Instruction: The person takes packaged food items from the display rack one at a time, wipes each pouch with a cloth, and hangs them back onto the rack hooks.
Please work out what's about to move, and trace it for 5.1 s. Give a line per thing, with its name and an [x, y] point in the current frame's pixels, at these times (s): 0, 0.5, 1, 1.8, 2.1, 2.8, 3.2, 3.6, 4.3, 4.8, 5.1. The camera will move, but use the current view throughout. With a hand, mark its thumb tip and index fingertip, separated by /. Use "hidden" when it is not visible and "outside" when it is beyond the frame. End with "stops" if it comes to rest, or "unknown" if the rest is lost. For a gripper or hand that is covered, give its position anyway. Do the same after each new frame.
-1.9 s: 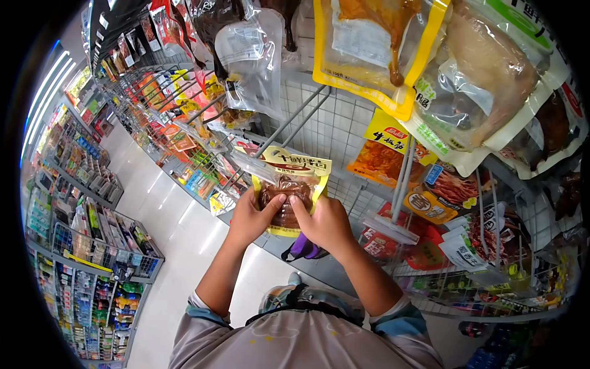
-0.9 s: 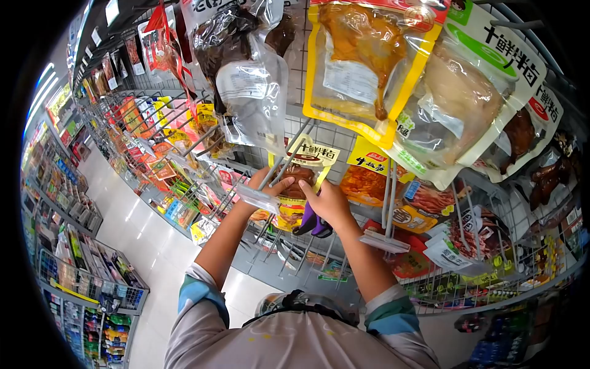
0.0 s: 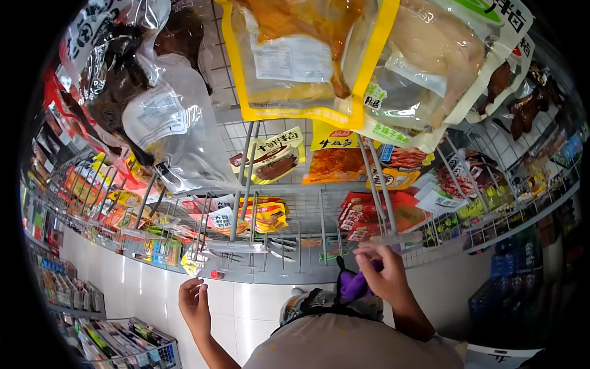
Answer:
white and brown beef jerky pouch: [456, 180] [456, 180] [456, 180] [456, 180] [456, 180] [455, 195] [467, 224] [479, 255] [466, 271] [467, 271] [461, 274]
purple and gray cleaning cloth: [356, 281] [347, 318] [395, 299] [474, 303] [456, 315] [462, 323] [465, 322] [471, 320] [468, 323] stops
left hand: [205, 287]/[199, 282] [350, 339]/[360, 312] [390, 305]/[397, 285] [473, 316]/[478, 299] [460, 247]/[458, 226] [454, 219]/[442, 209] [463, 250]/[453, 232] [471, 285]/[467, 270] [463, 282]/[457, 273] [464, 292]/[458, 276] [461, 294]/[449, 276]
right hand: [358, 259]/[362, 249] [350, 300]/[353, 302] [403, 309]/[411, 303] [476, 297]/[467, 292] [462, 304]/[463, 304] [474, 300]/[473, 311] [469, 303]/[468, 315] [472, 307]/[466, 298] [468, 302]/[465, 293] stops

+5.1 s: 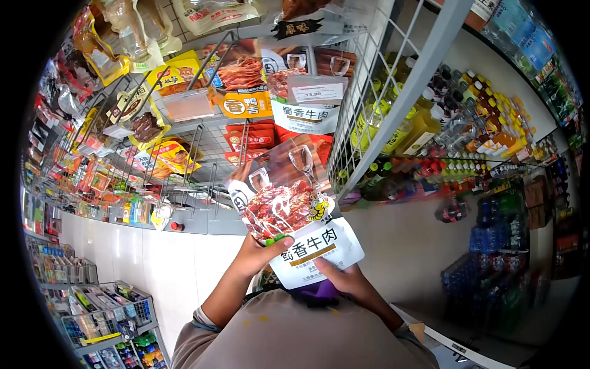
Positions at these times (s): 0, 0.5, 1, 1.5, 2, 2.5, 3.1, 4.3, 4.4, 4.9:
white and brown beef jerky pouch: [292, 210] [283, 209] [306, 199] [306, 215] [296, 232] [260, 246] [170, 251] [157, 260] [160, 259] [163, 265]
purple and gray cleaning cloth: [318, 294] [312, 288] [312, 278] [358, 249] [342, 299] [312, 304] [219, 310] [189, 315] [194, 316] [217, 311]
left hand: [290, 240]/[284, 212] [286, 235]/[279, 212] [277, 226]/[278, 203] [293, 235]/[309, 221] [280, 248]/[287, 230] [251, 271]/[258, 263] [177, 287]/[184, 278] unknown
right hand: [317, 263]/[316, 241] [310, 257]/[310, 235] [323, 256]/[328, 236] [306, 282]/[318, 246] [335, 260]/[328, 252] [290, 271]/[285, 264] [207, 279]/[208, 273] [179, 294]/[182, 292] [183, 297]/[184, 295] [216, 320]/[213, 296]

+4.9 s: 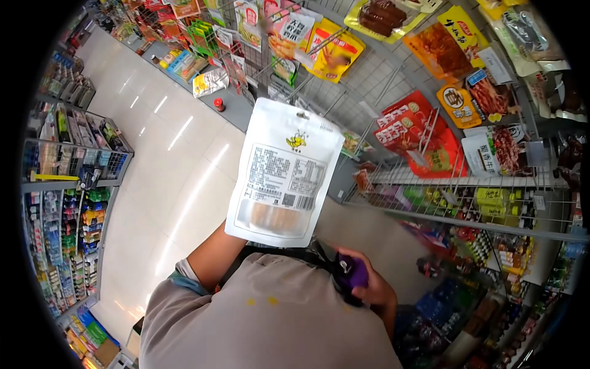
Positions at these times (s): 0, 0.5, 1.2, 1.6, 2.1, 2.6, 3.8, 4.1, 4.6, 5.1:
white and brown beef jerky pouch: [320, 186] [338, 203] [373, 225] [373, 231] [376, 220] [369, 220] [402, 276] [405, 283] [410, 281] [407, 267]
purple and gray cleaning cloth: [350, 276] [418, 246] [368, 256] [390, 229] [370, 226] [384, 255] [444, 258] [450, 258] [461, 251] [469, 265]
right hand: [350, 287]/[345, 252] [408, 252]/[430, 240] [359, 273]/[379, 252] [377, 248]/[399, 220] [361, 249]/[380, 229] [377, 273]/[393, 262] [444, 263]/[452, 258] [441, 268]/[452, 264] [472, 256]/[473, 250] [472, 264]/[483, 262]

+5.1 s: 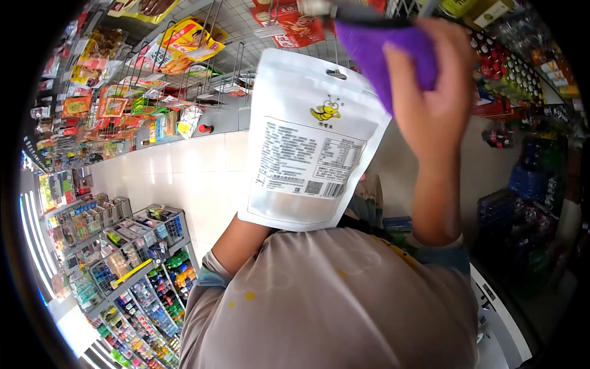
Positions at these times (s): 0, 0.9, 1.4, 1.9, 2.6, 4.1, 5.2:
white and brown beef jerky pouch: [312, 143] [199, 126] [197, 115] [211, 123] hidden hidden hidden
purple and gray cleaning cloth: [383, 54] [164, 153] [182, 184] [218, 187] [217, 180] [186, 147] [150, 145]
left hand: [293, 125]/[330, 121] [190, 132]/[211, 132] [182, 126]/[197, 97] [190, 133]/[185, 94] unknown
right hand: [392, 47]/[411, 22] [171, 170]/[146, 153] [181, 160]/[201, 135] [223, 154]/[229, 134] [213, 169]/[223, 155] [189, 171]/[184, 160] [159, 157]/[151, 146]

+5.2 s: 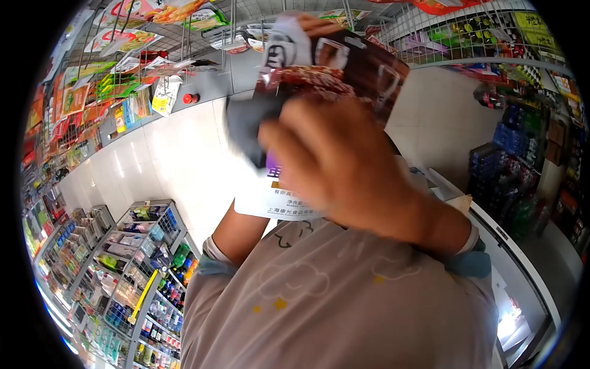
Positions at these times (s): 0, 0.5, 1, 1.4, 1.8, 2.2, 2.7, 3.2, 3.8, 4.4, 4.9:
white and brown beef jerky pouch: hidden hidden [410, 77] [516, 64] [546, 55] hidden hidden hidden hidden hidden hidden
purple and gray cleaning cloth: [260, 134] [384, 136] [446, 215] [519, 172] [537, 144] [519, 126] [513, 112] [515, 106] stops
right hand: [295, 161]/[278, 137] [374, 165]/[389, 166] [441, 182]/[413, 163] [519, 142]/[509, 126] [536, 124]/[533, 113] [521, 109]/[515, 100] [517, 104]/[513, 96] [517, 95]/[514, 88] [517, 87]/[510, 81] [518, 86]/[512, 79] [521, 93]/[516, 85]

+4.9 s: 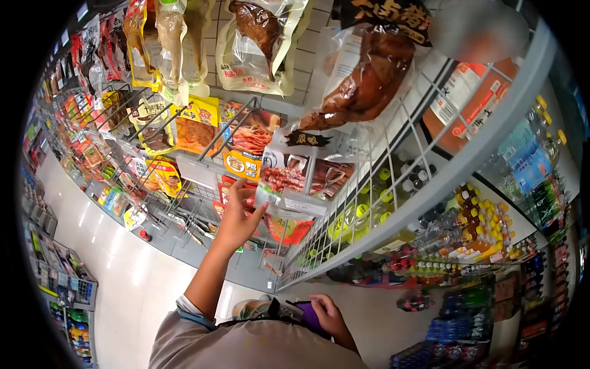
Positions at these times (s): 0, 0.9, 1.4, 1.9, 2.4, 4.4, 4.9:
purple and gray cleaning cloth: [307, 315] [243, 343] [172, 340] [146, 346] [166, 331] hidden hidden
left hand: [266, 206]/[247, 180] [218, 348]/[215, 340] [152, 339]/[144, 332] [127, 326]/[121, 312] [160, 345]/[156, 314] unknown
right hand: [312, 304]/[311, 298] [247, 341]/[240, 332] [192, 346]/[192, 334] [169, 364]/[170, 357] [187, 313]/[167, 310] unknown

